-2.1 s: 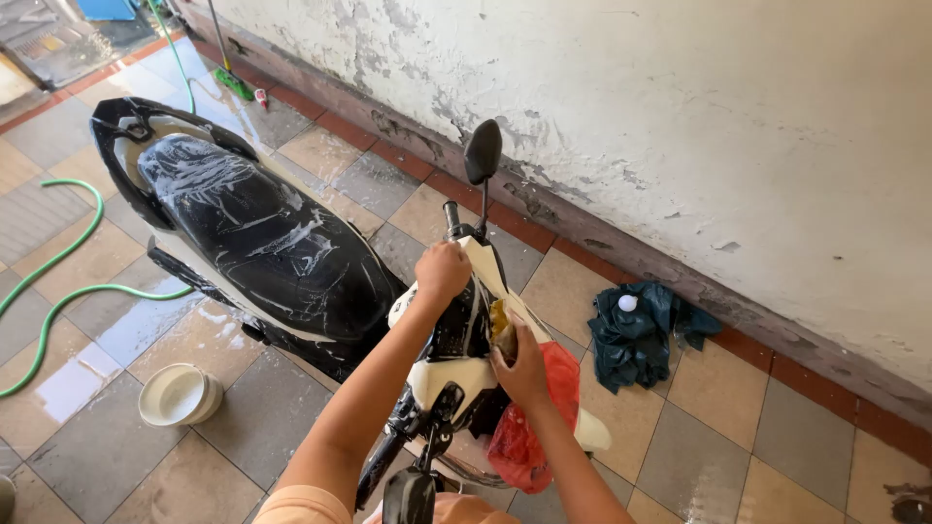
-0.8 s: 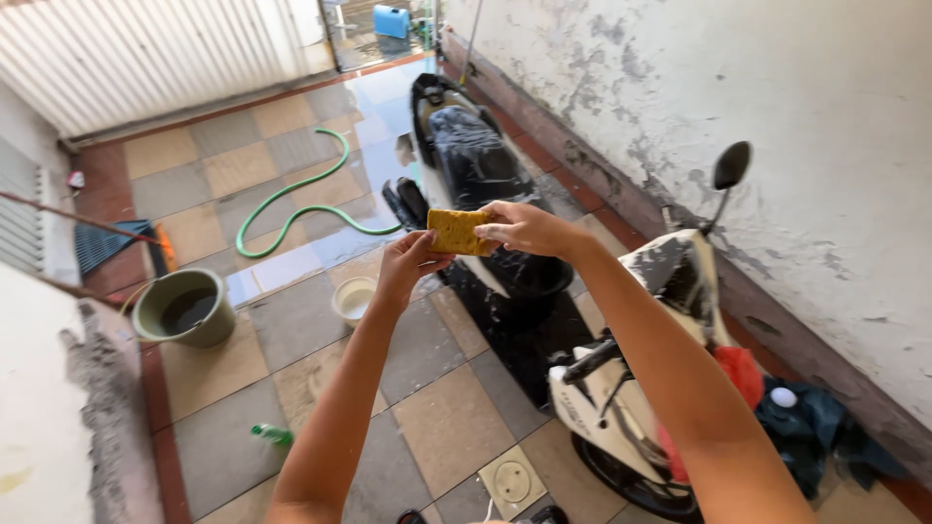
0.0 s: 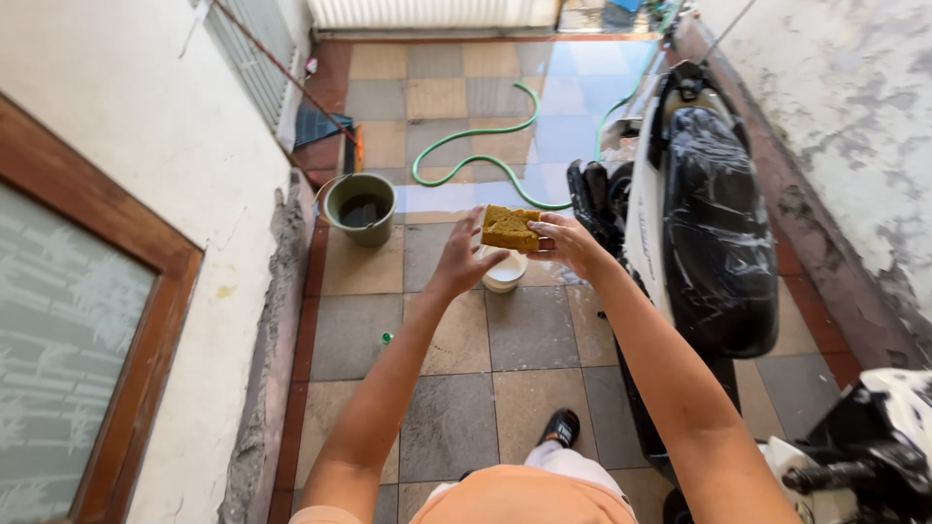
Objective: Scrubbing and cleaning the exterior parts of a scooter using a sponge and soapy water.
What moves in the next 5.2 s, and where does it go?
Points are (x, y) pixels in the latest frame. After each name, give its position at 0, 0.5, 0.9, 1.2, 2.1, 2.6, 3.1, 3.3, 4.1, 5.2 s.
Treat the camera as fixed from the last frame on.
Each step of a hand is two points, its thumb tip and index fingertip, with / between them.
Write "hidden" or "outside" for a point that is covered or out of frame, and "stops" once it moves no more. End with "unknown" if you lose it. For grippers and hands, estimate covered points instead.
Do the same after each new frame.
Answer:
yellow sponge: (510, 229) (522, 185) (523, 171) (522, 182) (507, 247) (504, 265) (501, 272) (499, 280) (500, 272) (528, 226)
left hand: (510, 254)/(481, 203) (528, 203)/(505, 163) (522, 187)/(509, 164) (518, 197)/(512, 172) (501, 257)/(498, 240) (496, 274)/(493, 260) (492, 281)/(491, 267) (492, 286)/(492, 280) (494, 276)/(495, 273) (519, 234)/(516, 222)
right hand: (532, 222)/(523, 219) (539, 170)/(530, 178) (535, 187)/(526, 149) (531, 194)/(528, 170) (512, 253)/(511, 236) (508, 272)/(508, 256) (505, 275)/(505, 267) (505, 286)/(502, 273) (507, 276)/(503, 268) (539, 239)/(537, 220)

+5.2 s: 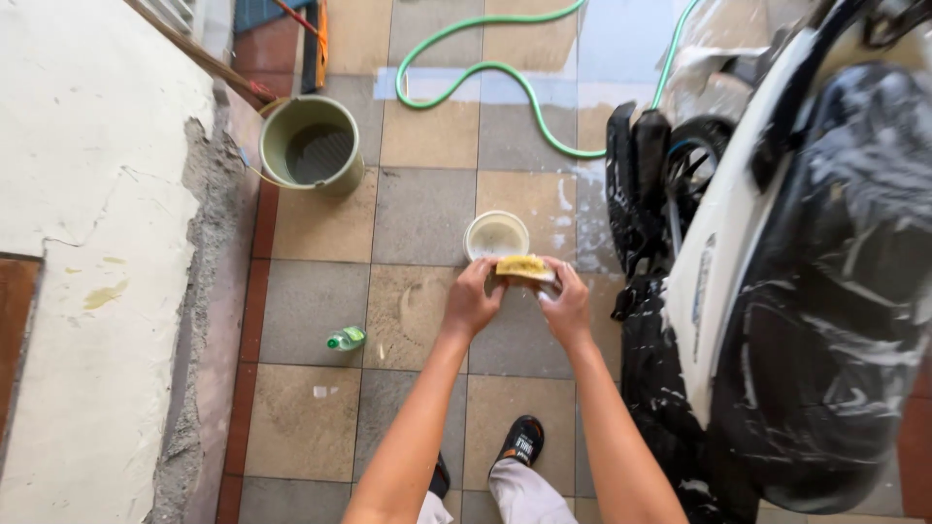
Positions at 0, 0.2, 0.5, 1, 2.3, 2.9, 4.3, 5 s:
yellow sponge: (523, 269) (536, 291) (561, 324) (656, 442) hidden outside outside outside
left hand: (505, 281)/(501, 259) (521, 308)/(512, 281) (540, 337)/(534, 306) (631, 435)/(624, 397) unknown
right hand: (539, 292)/(540, 260) (553, 313)/(558, 275) (582, 354)/(597, 308) (668, 473)/(710, 446) unknown

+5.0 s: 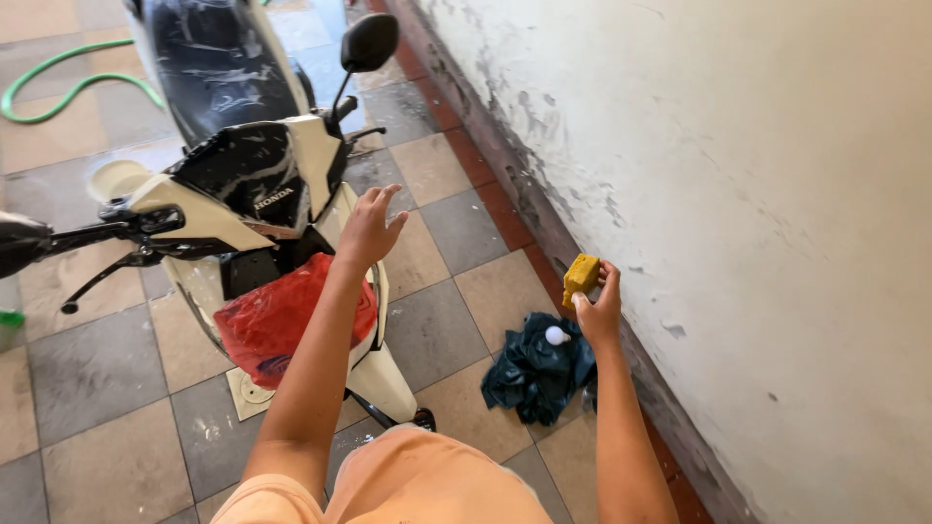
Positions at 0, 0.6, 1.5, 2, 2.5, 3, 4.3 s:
yellow sponge: (581, 278) (529, 144) (394, 33) (394, 11) (351, 64) (315, 120) (320, 110)
left hand: (405, 214)/(397, 185) (402, 179)/(388, 155) (368, 99)/(351, 85) (370, 103)/(362, 110) (341, 132)/(329, 117) (292, 139)/(262, 113) (277, 122)/(250, 131)
right hand: (576, 293)/(597, 261) (534, 163)/(536, 123) (396, 60)/(389, 8) (385, 14)/(382, 6) (342, 70)/(339, 57) (305, 126)/(298, 103) (328, 130)/(313, 100)

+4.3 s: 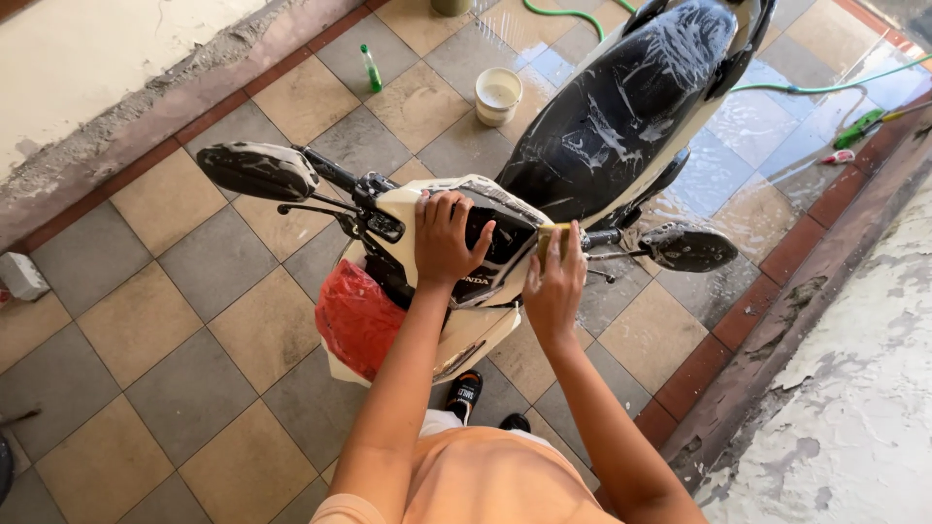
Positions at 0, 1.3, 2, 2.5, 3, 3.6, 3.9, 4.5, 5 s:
yellow sponge: (550, 240) (500, 261) (463, 271) (478, 249) (550, 227) (477, 322) (495, 316) (490, 316) (509, 285)
left hand: (491, 220)/(468, 203) (450, 226)/(446, 189) (412, 233)/(410, 193) (417, 234)/(413, 193) (424, 230)/(417, 191) (452, 261)/(452, 219) stops
right hand: (536, 256)/(555, 231) (508, 246)/(519, 252) (462, 262)/(467, 265) (478, 246)/(481, 249) (550, 221)/(557, 234) (476, 316)/(493, 320) (506, 304)/(510, 312) (502, 308)/(502, 319) (513, 285)/(519, 295)

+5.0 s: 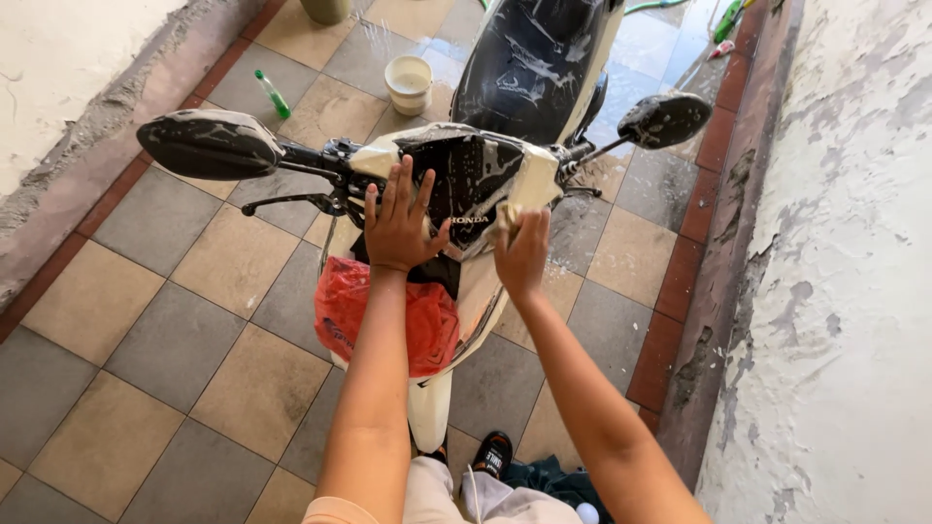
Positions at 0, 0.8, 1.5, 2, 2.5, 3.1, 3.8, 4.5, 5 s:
yellow sponge: (505, 223) (512, 155) (514, 179) (525, 209) (509, 302) (266, 472) outside outside outside
left hand: (444, 213)/(429, 167) (441, 217)/(423, 169) (435, 212)/(417, 165) (436, 204)/(417, 157) (457, 281)/(440, 234) (227, 471)/(239, 453) outside outside outside
right hand: (509, 221)/(518, 228) (508, 152)/(516, 155) (513, 172)/(518, 174) (520, 201)/(533, 199) (515, 289)/(522, 296) (278, 481)/(289, 447) outside outside outside

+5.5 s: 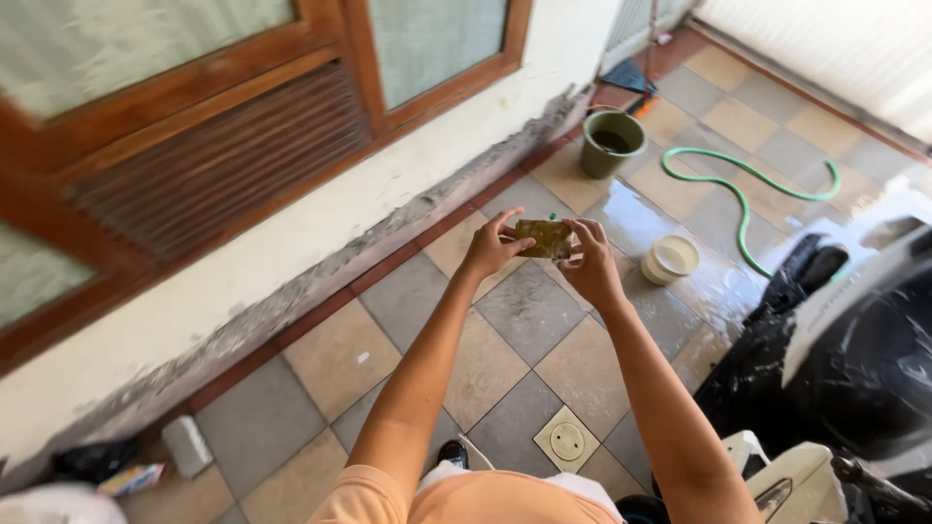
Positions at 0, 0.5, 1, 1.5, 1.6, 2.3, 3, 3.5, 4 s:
yellow sponge: (543, 239) (637, 176) (705, 140) (718, 131) (720, 133) (701, 189) (655, 247) (647, 256) (634, 273)
left hand: (534, 242)/(521, 211) (622, 195)/(638, 145) (686, 157)/(703, 126) (699, 144)/(722, 120) (702, 144)/(724, 123) (684, 197)/(701, 183) (643, 253)/(653, 242) (631, 261)/(645, 250) (626, 272)/(630, 270)
right hand: (562, 262)/(562, 218) (645, 198)/(659, 162) (711, 155)/(725, 124) (719, 145)/(736, 120) (719, 146)/(737, 124) (702, 200)/(717, 183) (656, 253)/(665, 243) (646, 267)/(647, 266) (639, 278)/(640, 277)

